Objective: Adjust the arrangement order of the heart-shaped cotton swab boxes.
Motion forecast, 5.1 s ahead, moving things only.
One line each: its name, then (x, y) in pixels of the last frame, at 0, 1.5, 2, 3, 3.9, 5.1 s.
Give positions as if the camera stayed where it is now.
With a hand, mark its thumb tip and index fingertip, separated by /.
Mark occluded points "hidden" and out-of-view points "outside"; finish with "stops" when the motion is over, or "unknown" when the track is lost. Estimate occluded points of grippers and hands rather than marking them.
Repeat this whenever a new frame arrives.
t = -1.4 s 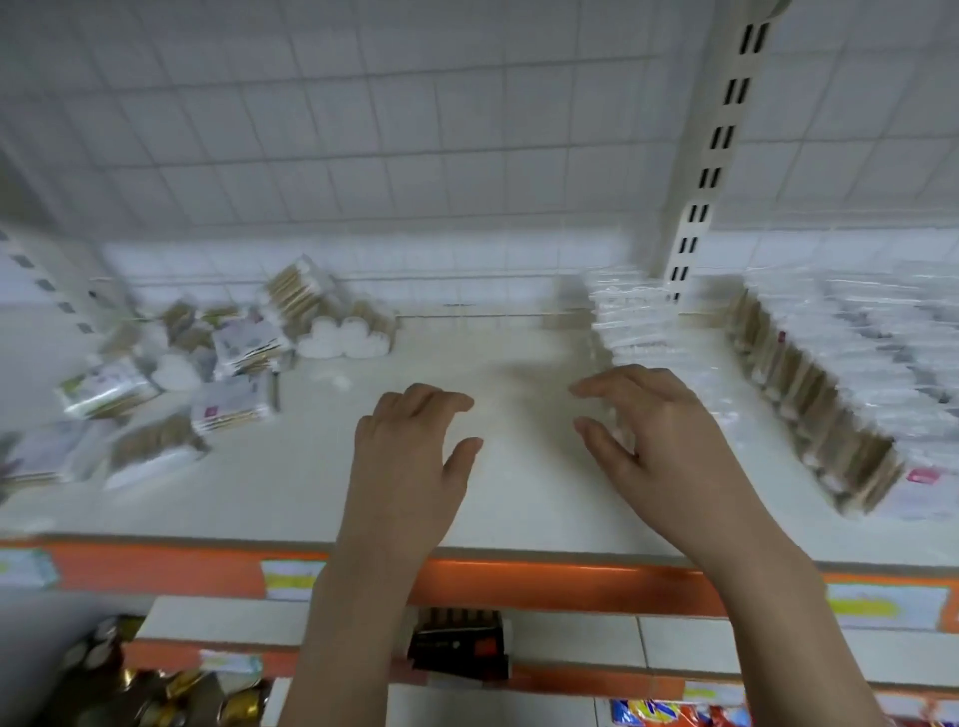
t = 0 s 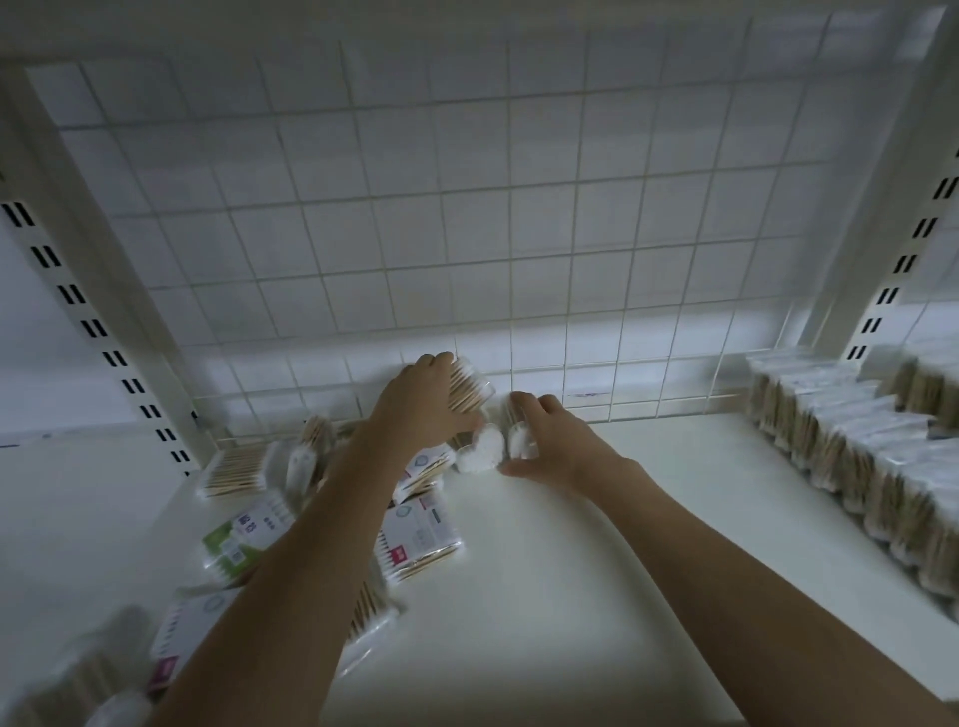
heart-shaped cotton swab box: (465, 387) outside outside outside outside outside
heart-shaped cotton swab box with green label: (520, 435) outside outside outside outside outside
left hand: (482, 418)/(450, 363) outside outside outside outside outside
right hand: (500, 468)/(510, 405) outside outside outside outside outside

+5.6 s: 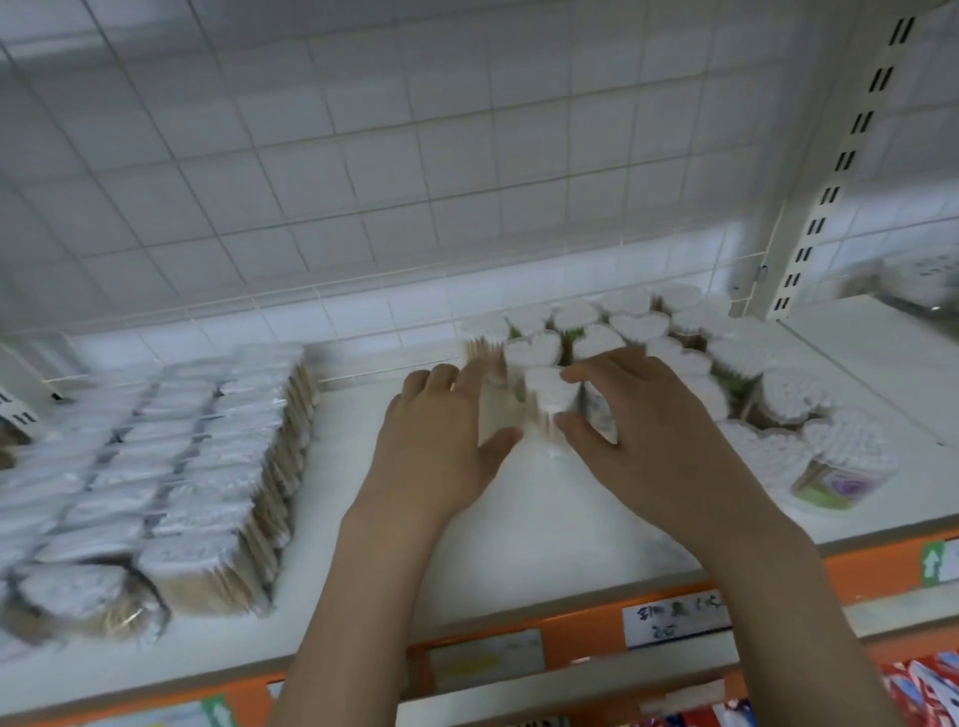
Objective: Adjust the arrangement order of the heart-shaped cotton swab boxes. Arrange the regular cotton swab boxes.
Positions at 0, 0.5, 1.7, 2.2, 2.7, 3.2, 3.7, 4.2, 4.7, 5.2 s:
left hand: (521, 414)/(482, 337) outside outside outside outside outside outside outside outside outside
right hand: (557, 411)/(557, 370) (51, 565)/(63, 512) outside outside outside outside outside outside outside outside

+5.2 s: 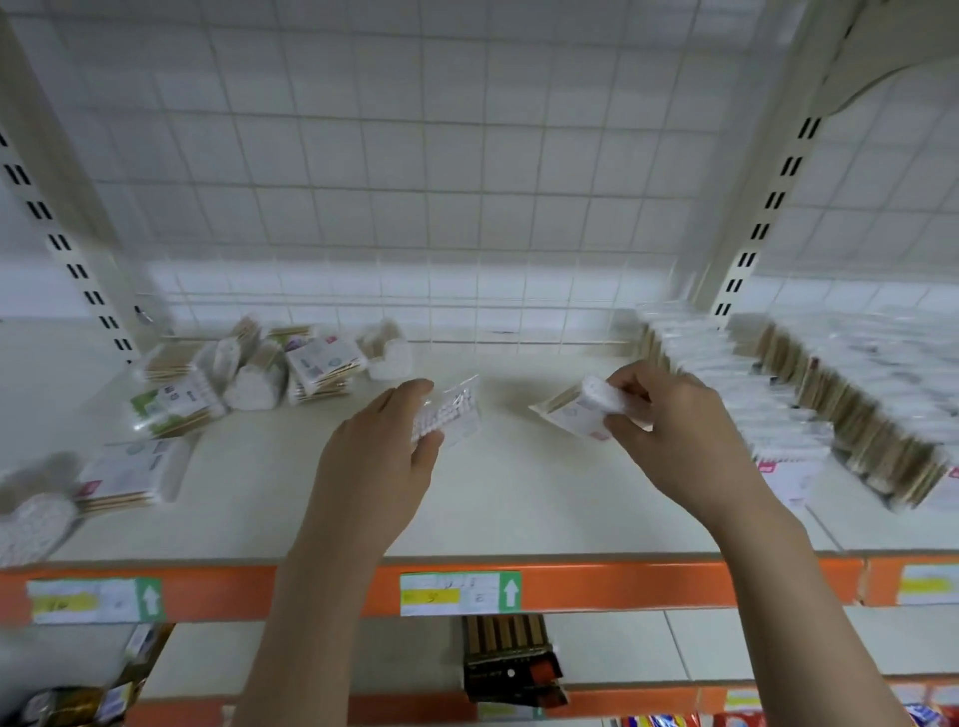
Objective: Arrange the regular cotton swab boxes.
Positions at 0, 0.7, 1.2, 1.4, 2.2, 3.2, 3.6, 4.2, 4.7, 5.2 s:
flat rectangular cotton swab pack: (448, 412) (541, 363) (547, 392) (544, 397) (608, 363) (600, 343) stops
flat rectangular cotton swab pack: (587, 409) (611, 315) (611, 333) (610, 331) (639, 309) (639, 309) hidden hidden hidden hidden
flat rectangular cotton swab pack: (325, 360) (325, 360) (325, 360) (325, 360) (325, 360) (325, 360) (325, 360) (325, 360) (343, 362) (385, 359)
heart-shaped cotton swab box: (387, 352) (387, 352) (387, 352) (387, 352) (387, 352) (387, 352) (387, 352) (387, 352) (398, 355) (486, 359)
left hand: (436, 423)/(429, 373) (533, 364)/(527, 333) (538, 386)/(533, 356) (533, 393)/(529, 364) (603, 343)/(604, 318) (589, 319)/(577, 283) (407, 370)/(391, 338) (323, 349)/(305, 342) (342, 372)/(330, 330) (377, 370)/(364, 341)
right hand: (617, 417)/(606, 392) (625, 296)/(611, 280) (631, 310)/(617, 305) (630, 310)/(617, 305) (687, 289)/(677, 279) (668, 315)/(654, 299) (479, 358)/(473, 335) (374, 346)/(410, 343) (389, 352)/(417, 348) (490, 366)/(495, 323)

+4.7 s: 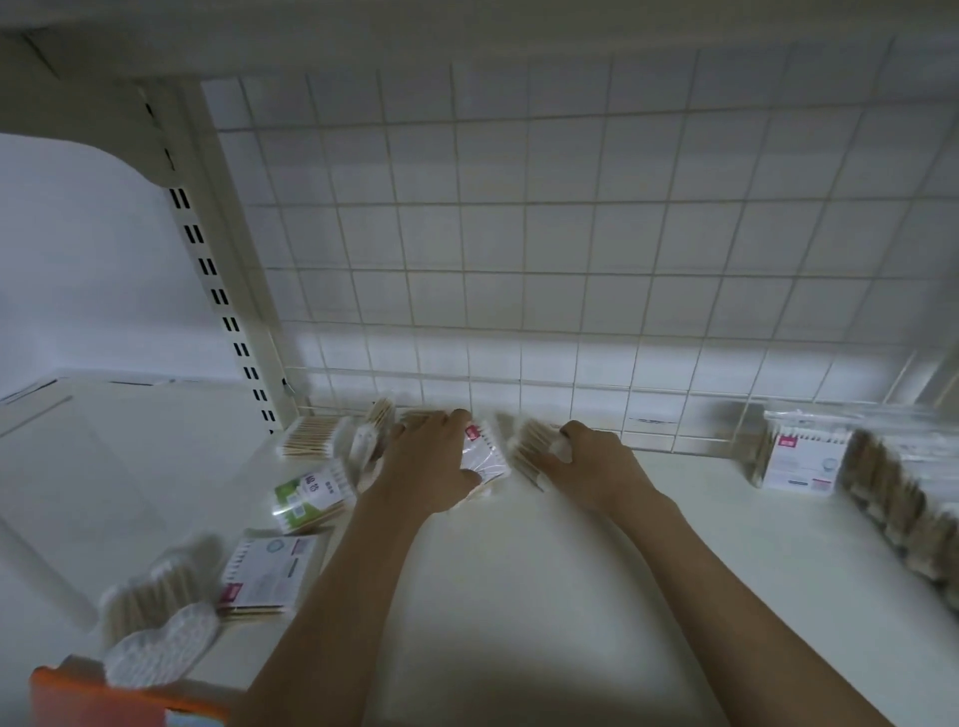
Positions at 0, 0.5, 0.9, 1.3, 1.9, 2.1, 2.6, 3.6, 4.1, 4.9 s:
flat rectangular cotton swab pack: (481, 454) (540, 467) (721, 465) (836, 461) (813, 470) (812, 471) (799, 471) stops
heart-shaped cotton swab box: (539, 448) (668, 480) (956, 487) outside outside outside outside hidden hidden hidden
left hand: (479, 467)/(467, 416) (529, 479)/(518, 445) (705, 475)/(726, 450) (817, 476)/(827, 446) (812, 456)/(799, 414) (817, 451)/(797, 400) outside/(957, 490) outside unknown
right hand: (533, 447)/(559, 440) (675, 492)/(680, 434) (923, 502)/(944, 428) outside outside outside outside unknown

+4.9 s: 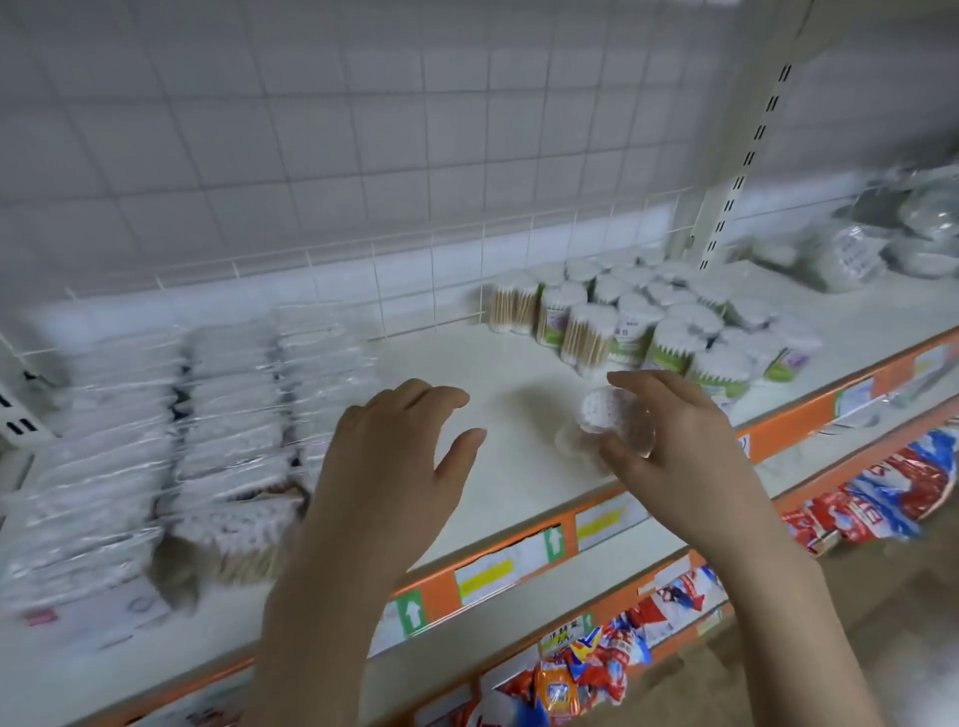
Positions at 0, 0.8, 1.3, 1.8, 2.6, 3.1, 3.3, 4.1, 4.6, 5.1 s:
heart-shaped cotton swab box: (608, 424) (614, 370) (609, 362) (617, 358) stops
left hand: (479, 422)/(468, 394) (578, 390)/(554, 367) (559, 400)/(535, 378) (249, 572)/(238, 528) unknown
right hand: (604, 432)/(603, 368) (632, 353)/(613, 330) (618, 357)/(596, 318) (355, 468)/(337, 415) unknown

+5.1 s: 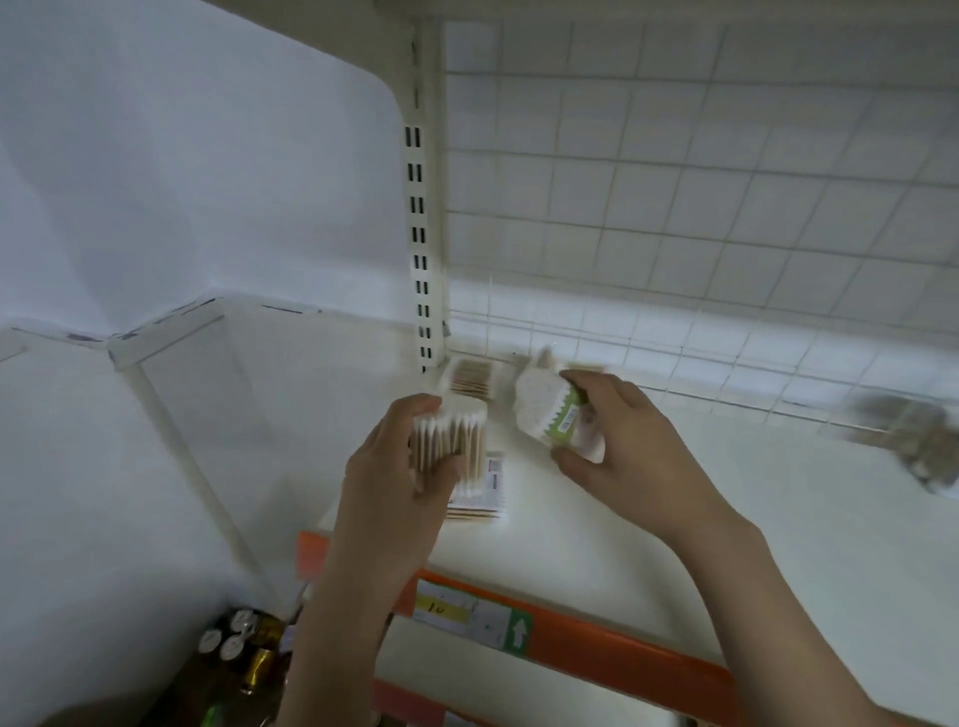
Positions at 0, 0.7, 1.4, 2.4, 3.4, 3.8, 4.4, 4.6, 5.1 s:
heart-shaped cotton swab box: (451, 442) outside outside hidden hidden outside outside outside outside
heart-shaped cotton swab box with green label: (554, 411) outside outside hidden hidden outside outside outside outside
left hand: (457, 457)/(446, 401) outside outside unknown
right hand: (554, 450)/(554, 371) outside outside unknown

